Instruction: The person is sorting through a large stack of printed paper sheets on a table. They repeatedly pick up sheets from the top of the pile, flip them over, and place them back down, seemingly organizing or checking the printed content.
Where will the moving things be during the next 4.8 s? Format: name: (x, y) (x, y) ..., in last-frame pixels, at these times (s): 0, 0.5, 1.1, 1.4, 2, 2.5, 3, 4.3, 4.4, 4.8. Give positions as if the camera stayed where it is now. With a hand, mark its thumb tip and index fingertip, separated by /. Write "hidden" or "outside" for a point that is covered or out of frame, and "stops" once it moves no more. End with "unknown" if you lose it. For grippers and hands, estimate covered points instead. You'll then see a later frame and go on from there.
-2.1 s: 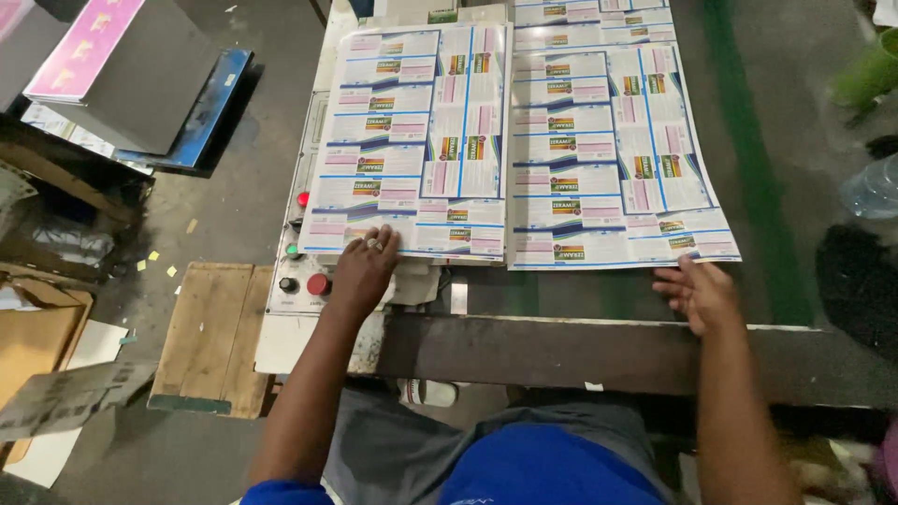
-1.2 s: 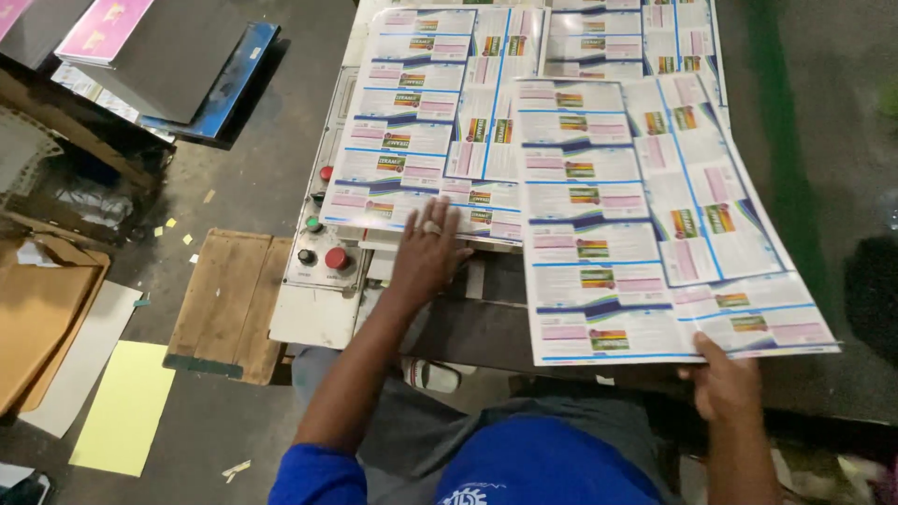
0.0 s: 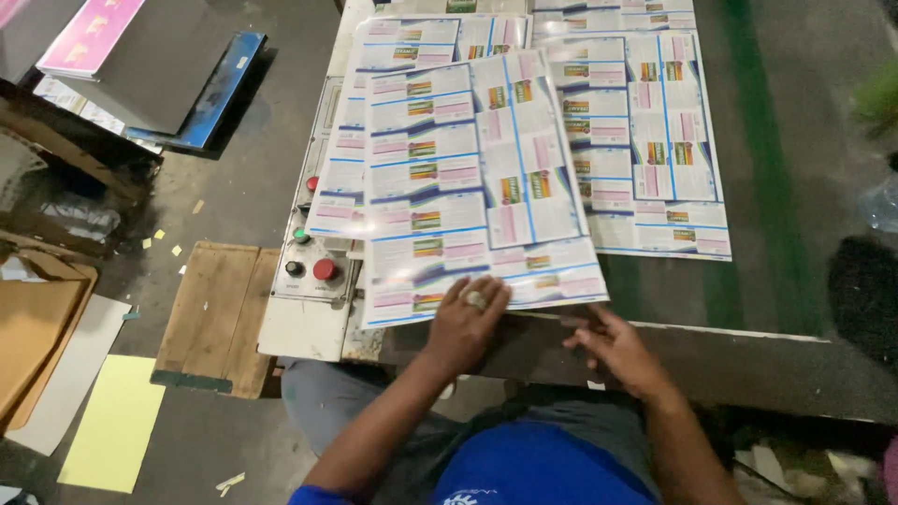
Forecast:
printed paper sheet: (474, 182) (609, 216) (631, 249) (630, 212) (600, 35) (600, 35) (600, 35) hidden hidden hidden
printed paper sheet: (407, 49) (407, 49) (417, 136) (439, 168) (507, 196) (625, 229) (643, 255) (586, 49) stops
printed paper sheet: hidden hidden hidden hidden (349, 100) (349, 100) (379, 111) (584, 199) (613, 212) (652, 297)
printed paper sheet: hidden hidden hidden hidden hidden hidden hidden (406, 117) (406, 117) (432, 141)
left hand: (492, 316)/(503, 287) (451, 260)/(429, 216) (395, 255)/(397, 238) (412, 275)/(417, 259) (546, 335)/(546, 303) (434, 254)/(416, 211) (408, 234)/(407, 228) (476, 253)/(468, 222) (457, 245)/(437, 207) (434, 246)/(435, 244)
right hand: (587, 324)/(583, 305) (698, 341)/(696, 333) (714, 376)/(710, 367) (699, 326)/(693, 318) (580, 319)/(574, 306) (712, 348)/(711, 338) (723, 392)/(723, 378) (683, 332)/(681, 321) (707, 351)/(708, 338) (797, 427)/(792, 409)

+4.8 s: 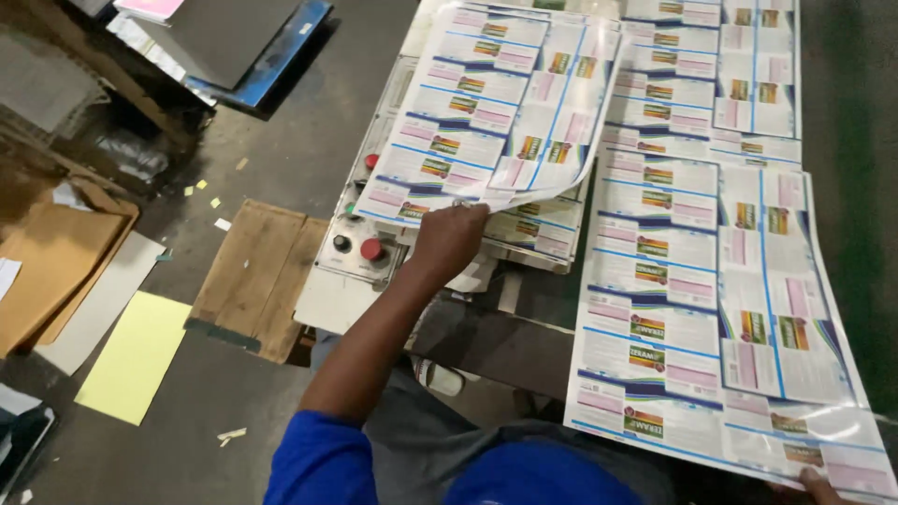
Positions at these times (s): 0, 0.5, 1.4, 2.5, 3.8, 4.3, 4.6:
printed paper sheet: (709, 309) (718, 219) (769, 81) (769, 81) hidden hidden hidden
printed paper sheet: (498, 112) (480, 116) (600, 205) (712, 214) (732, 63) stops
printed paper sheet: hidden hidden (450, 85) (514, 138) (724, 276) (709, 243) (719, 206)
printed paper sheet: hidden hidden hidden hidden (491, 129) (525, 146) (545, 188)
left hand: (483, 227)/(483, 225) (463, 241)/(466, 234) (539, 281)/(542, 253) (471, 265)/(481, 250) (454, 237)/(458, 215) (452, 274)/(459, 256) (463, 293)/(471, 273)
right hand: (837, 460)/(835, 440) (768, 365)/(768, 350) (690, 343)/(693, 327) (775, 347)/(779, 336) (793, 428)/(790, 423) (750, 378)/(754, 368) (749, 340)/(744, 328)

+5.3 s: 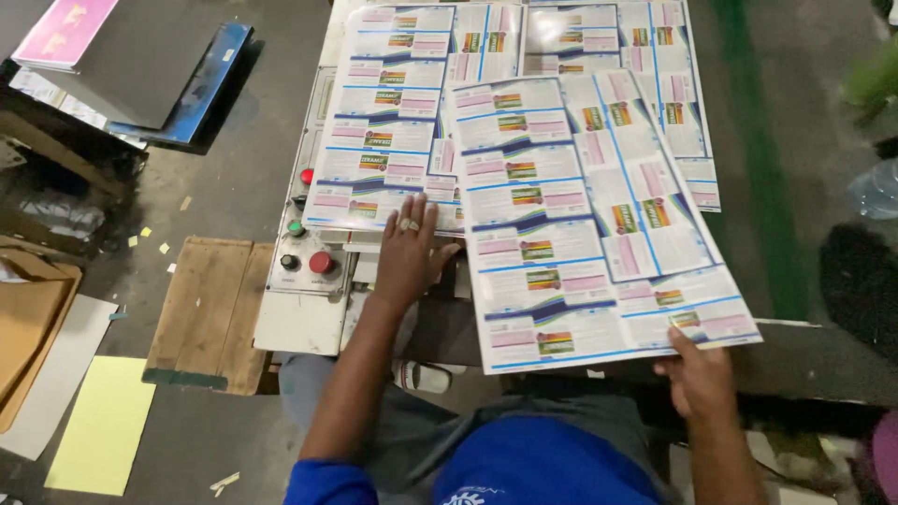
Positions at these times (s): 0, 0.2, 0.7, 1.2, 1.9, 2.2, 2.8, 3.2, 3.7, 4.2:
printed paper sheet: (589, 222) (636, 231) (643, 236) (634, 181) (615, 67) (615, 67) (615, 67) (615, 67) hidden hidden
printed paper sheet: (414, 112) (414, 112) (429, 108) (434, 125) (490, 200) (582, 212) (648, 241) (634, 190) (621, 42) (621, 42)
printed paper sheet: hidden hidden hidden hidden (400, 73) (400, 73) (418, 126) (440, 158) (499, 203) (636, 227)
left hand: (455, 249)/(434, 209) (435, 262)/(418, 219) (406, 229)/(407, 219) (406, 250)/(408, 245) (521, 333)/(524, 309) (444, 270)/(439, 239) (393, 249)/(393, 243) (423, 273)/(429, 254) (530, 335)/(537, 310) (457, 257)/(430, 205)
right hand: (671, 331)/(676, 317) (716, 360)/(722, 346) (719, 381)/(723, 369) (686, 299)/(687, 295) (588, 312)/(582, 305) (687, 333)/(688, 323) (725, 377)/(724, 368) (695, 302)/(695, 293) (592, 333)/(587, 315) (718, 354)/(722, 340)

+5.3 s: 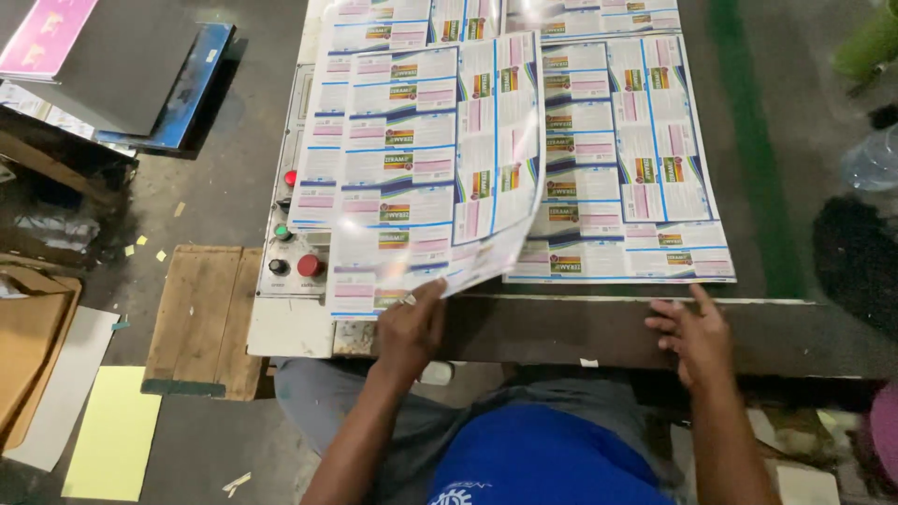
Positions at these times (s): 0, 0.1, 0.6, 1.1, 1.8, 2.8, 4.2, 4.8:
printed paper sheet: (442, 175) (450, 187) (549, 217) (632, 246) (613, 177) (597, 54) (597, 54) hidden
printed paper sheet: (379, 35) (379, 35) (379, 35) (405, 126) (417, 154) (612, 222) (591, 59) (591, 59)
printed paper sheet: hidden hidden hidden hidden hidden (401, 116) (492, 195) (617, 241)
left hand: (441, 301)/(443, 283) (473, 316)/(477, 297) (455, 249)/(447, 223) (403, 241)/(401, 222) (404, 270)/(405, 258) (445, 247)/(415, 204) (536, 328)/(542, 299) (432, 245)/(420, 210)
right hand: (672, 303)/(672, 289) (632, 317)/(632, 296) (651, 321)/(653, 306) (722, 366)/(724, 355) (677, 289)/(675, 278) (701, 345)/(707, 330) (587, 313)/(580, 299) (718, 353)/(720, 340)

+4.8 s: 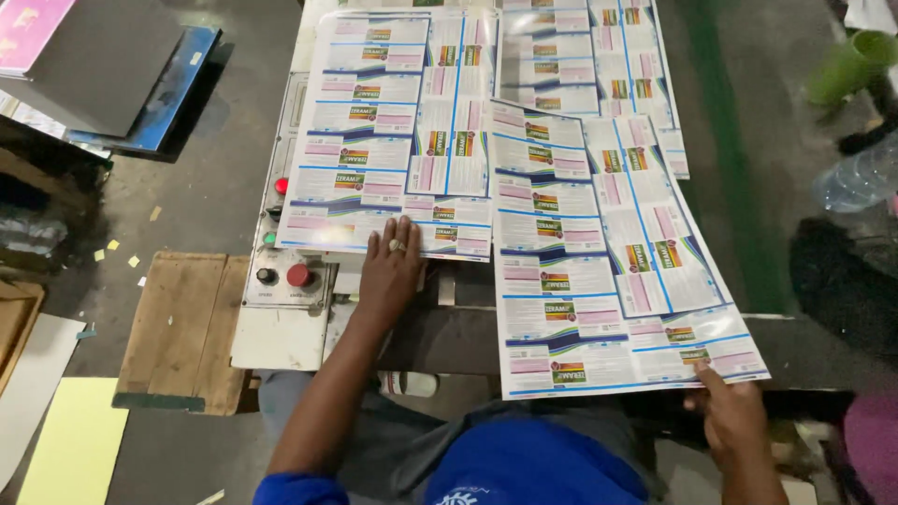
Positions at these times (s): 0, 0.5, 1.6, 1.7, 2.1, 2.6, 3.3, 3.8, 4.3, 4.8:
printed paper sheet: (606, 252) (606, 247) (558, 109) (558, 109) (558, 109) (558, 109) (558, 109) hidden hidden hidden
printed paper sheet: (396, 129) (430, 139) (377, 224) (389, 242) (531, 244) (625, 261) (614, 167) (615, 72) stops
printed paper sheet: hidden hidden (309, 123) (309, 123) (309, 123) (405, 145) (424, 151) (499, 203) (621, 229) (614, 214)
printed paper sheet: hidden hidden hidden hidden hidden hidden hidden (347, 130) (347, 130) (416, 153)
left hand: (423, 258)/(411, 224) (401, 256)/(403, 241) (519, 326)/(519, 311) (529, 341)/(528, 326) (465, 269)/(460, 246) (422, 267)/(420, 243) (412, 252)/(412, 245) (530, 325)/(530, 305) (416, 284)/(404, 250) (409, 264)/(406, 261)
right hand: (700, 364)/(701, 351) (693, 375)/(695, 362) (574, 315)/(568, 301) (568, 318)/(563, 313) (640, 338)/(640, 328) (692, 380)/(696, 370) (649, 267)/(652, 259) (556, 315)/(547, 307) (681, 358)/(680, 346) (674, 342)/(673, 334)

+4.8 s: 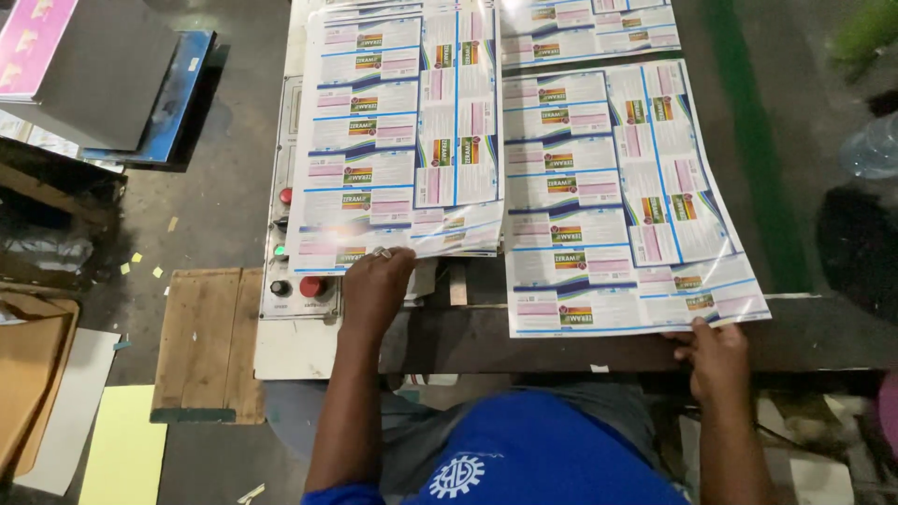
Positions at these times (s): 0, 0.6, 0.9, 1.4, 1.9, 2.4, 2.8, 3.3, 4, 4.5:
printed paper sheet: (620, 196) (626, 93) (626, 93) (626, 93) (626, 93) hidden hidden hidden hidden hidden
printed paper sheet: (404, 140) (442, 160) (487, 190) (627, 220) (619, 197) (602, 108) (602, 108) (602, 108) (602, 108) hidden
printed paper sheet: hidden hidden (335, 133) (335, 133) (408, 150) (436, 179) (489, 191) (618, 222) (616, 188) (615, 116)
printed paper sheet: hidden hidden hidden hidden hidden (371, 42) (371, 42) (371, 42) (412, 165) (458, 191)
left hand: (409, 256)/(405, 253) (469, 277)/(471, 262) (523, 312)/(518, 286) (415, 265)/(414, 239) (411, 260)/(410, 251) (472, 295)/(476, 276) (517, 309)/(515, 284) (439, 273)/(417, 233) (419, 267)/(421, 254) (509, 308)/(514, 286)
right hand: (695, 319)/(694, 310) (598, 302)/(598, 281) (567, 291)/(560, 283) (703, 333)/(703, 325) (689, 321)/(687, 311) (622, 304)/(623, 287) (588, 300)/(578, 295) (708, 341)/(709, 328) (681, 298)/(676, 288) (587, 317)/(583, 297)

